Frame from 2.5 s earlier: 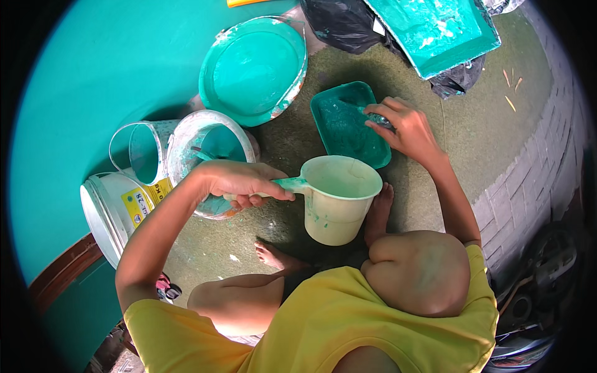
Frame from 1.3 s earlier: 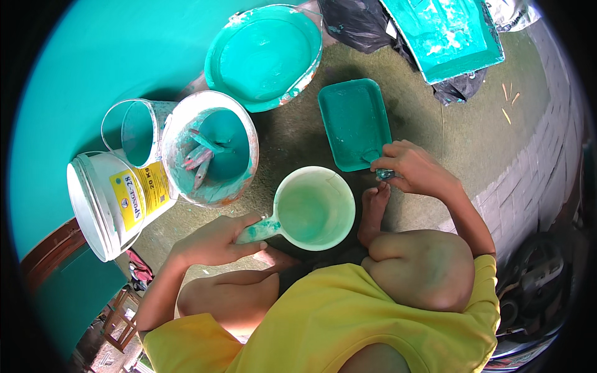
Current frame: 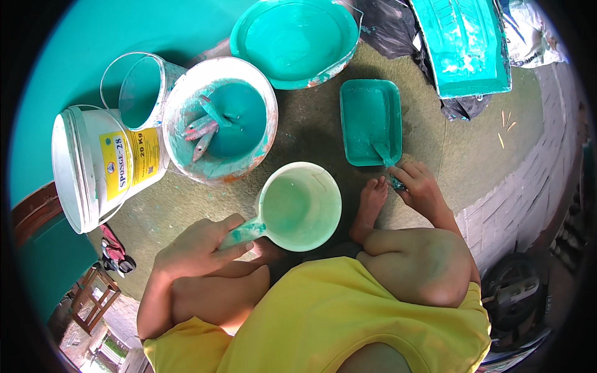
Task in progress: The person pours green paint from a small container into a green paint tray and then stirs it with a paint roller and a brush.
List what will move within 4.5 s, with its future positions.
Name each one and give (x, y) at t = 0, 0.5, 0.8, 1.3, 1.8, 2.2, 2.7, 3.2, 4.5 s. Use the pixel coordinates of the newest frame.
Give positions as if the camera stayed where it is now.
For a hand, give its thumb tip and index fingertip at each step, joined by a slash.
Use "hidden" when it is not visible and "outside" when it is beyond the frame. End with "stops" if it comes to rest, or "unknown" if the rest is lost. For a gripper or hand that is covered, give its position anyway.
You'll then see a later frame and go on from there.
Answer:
paint-covered green paintbrush: (389, 166) (404, 125) (392, 96) (399, 110) (398, 104) (383, 145) (374, 133) (365, 130) (379, 91)
right hand: (395, 184)/(392, 170) (414, 135)/(410, 122) (412, 112)/(401, 98) (419, 122)/(406, 108) (413, 119)/(408, 104) (395, 162)/(391, 147) (383, 149)/(378, 135) (378, 154)/(367, 138) (386, 104)/(383, 91)

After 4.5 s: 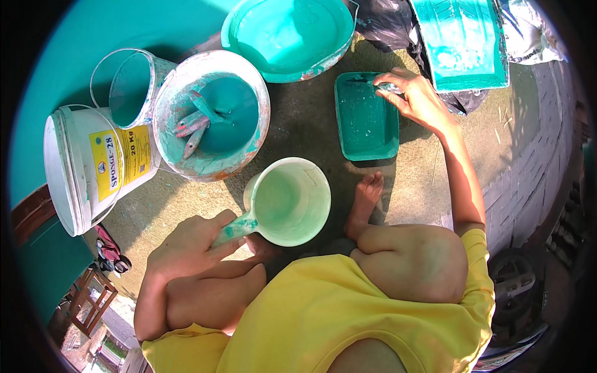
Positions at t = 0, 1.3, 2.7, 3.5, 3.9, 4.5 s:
pale green plastic water dipper: (288, 201) (288, 201) (165, 217) (50, 175) hidden hidden
paint-covered green paintbrush: (375, 85) (373, 98) (389, 98) (378, 153) (387, 116) (368, 143)
left hand: (242, 242)/(233, 231) (242, 243)/(233, 232) (129, 301)/(131, 276) (50, 226)/(57, 232) (72, 199)/(80, 198) (72, 201)/(76, 194)
right hand: (382, 98)/(379, 85) (380, 111)/(376, 97) (400, 115)/(393, 101) (379, 162)/(382, 150) (386, 121)/(390, 113) (370, 157)/(371, 144)

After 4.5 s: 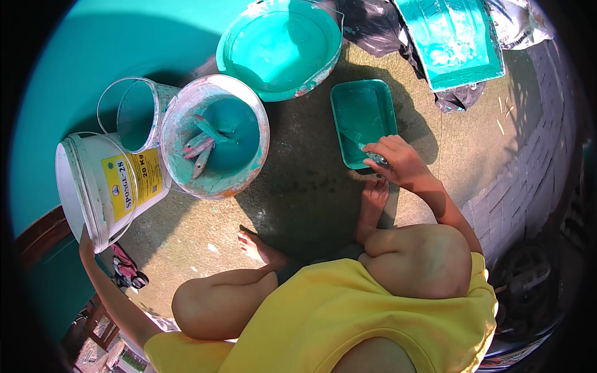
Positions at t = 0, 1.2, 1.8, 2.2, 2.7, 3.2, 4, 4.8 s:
small green rectangular container: (364, 123) (364, 123) (372, 129) (315, 84) (215, 16) (229, 18) (232, 18) (239, 18)
paint-covered green paintbrush: (367, 150) (395, 156) (414, 149) (419, 104) outside (226, 3) (252, 15) (272, 26)
left hand: (86, 222)/(90, 215) (344, 142)/(332, 143) (339, 156)/(338, 140) (276, 141)/(259, 93) (208, 66)/(188, 50) (228, 67)/(204, 50) (235, 72)/(204, 50) (245, 72)/(207, 51)
right hand: (369, 163)/(370, 151) (404, 167)/(401, 155) (421, 158)/(419, 145) (439, 128)/(434, 95) outside (255, 25)/(228, 10) (279, 38)/(253, 25) (300, 53)/(282, 39)

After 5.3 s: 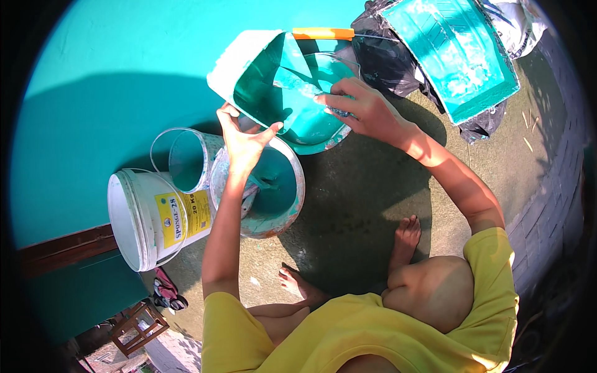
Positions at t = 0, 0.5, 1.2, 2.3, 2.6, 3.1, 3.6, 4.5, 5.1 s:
small green rectangular container: (263, 82) (270, 76) (281, 80) (291, 72) (297, 78) (281, 78) (234, 92) (277, 77) (285, 75)
paint-covered green paintbrush: (312, 93) (306, 117) (312, 116) (327, 107) (334, 107) (342, 108) (342, 95) (325, 96) (334, 99)
left hand: (276, 125)/(240, 109) (283, 127)/(238, 97) (285, 133)/(243, 106) (284, 130)/(244, 100) (286, 135)/(248, 106) (280, 134)/(237, 108) (250, 129)/(215, 122) (292, 132)/(246, 109) (285, 130)/(243, 105)
right hand: (332, 113)/(319, 101) (330, 136)/(312, 128) (330, 136)/(318, 124) (345, 124)/(334, 112) (352, 123)/(343, 111) (363, 126)/(355, 113) (358, 108)/(352, 96) (353, 113)/(332, 103) (358, 116)/(341, 106)

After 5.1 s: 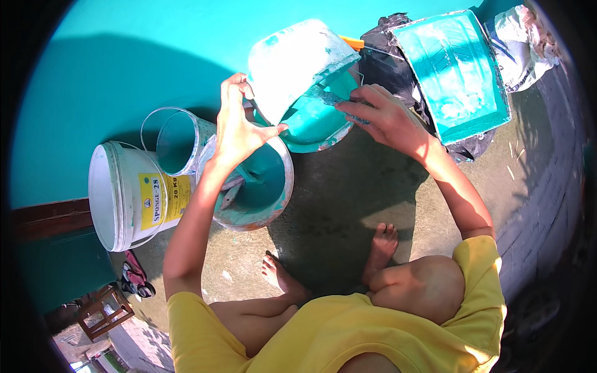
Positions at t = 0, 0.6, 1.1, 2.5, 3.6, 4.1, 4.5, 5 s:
small green rectangular container: (300, 71) (235, 93) (181, 268) (196, 252) stops
paint-covered green paintbrush: (338, 103) (335, 91) (335, 97) (302, 98) (321, 87) (308, 84) (328, 97) (316, 92)
paint-stained white bucket holding brushes: (252, 181) (252, 181) (252, 181) (258, 176) (208, 196) stops
left hand: (283, 125)/(248, 93) (243, 148)/(210, 117) (186, 305)/(179, 285) (213, 213)/(226, 204) (124, 273)/(161, 253) outside outside outside
right hand: (357, 123)/(344, 110) (345, 103)/(343, 91) (334, 102)/(336, 96) (302, 104)/(299, 96) (316, 87)/(313, 79) (314, 80)/(313, 75) (329, 98)/(329, 91) (323, 86)/(323, 80)

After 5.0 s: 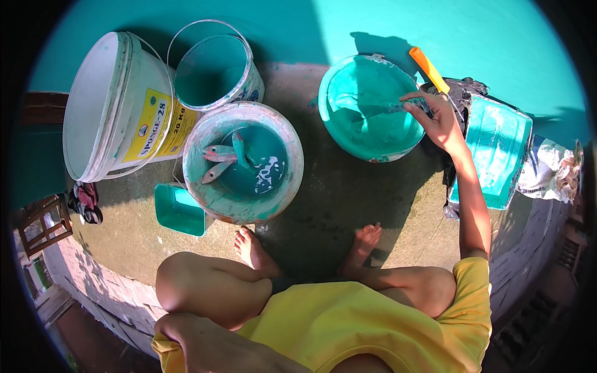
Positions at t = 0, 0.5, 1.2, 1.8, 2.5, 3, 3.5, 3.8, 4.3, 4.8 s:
paint-covered green paintbrush: (394, 107) (410, 77) (382, 88) (371, 119) (392, 110) (393, 87) (395, 114) (390, 93) (400, 116) (374, 100)
left hand: outside (316, 339)/(314, 324) (324, 330)/(321, 308) (314, 320)/(313, 298) (309, 309)/(310, 283) (305, 304)/(307, 279) (302, 304)/(303, 281) (303, 304)/(305, 277) (301, 302)/(303, 279) (300, 300)/(302, 278)
right hand: (406, 108)/(406, 100) (416, 80)/(415, 72) (385, 95)/(384, 83) (371, 126)/(369, 118) (391, 112)/(393, 107) (403, 90)/(402, 82) (397, 110)/(398, 114) (404, 92)/(401, 86) (398, 117)/(400, 112) (377, 105)/(376, 94)

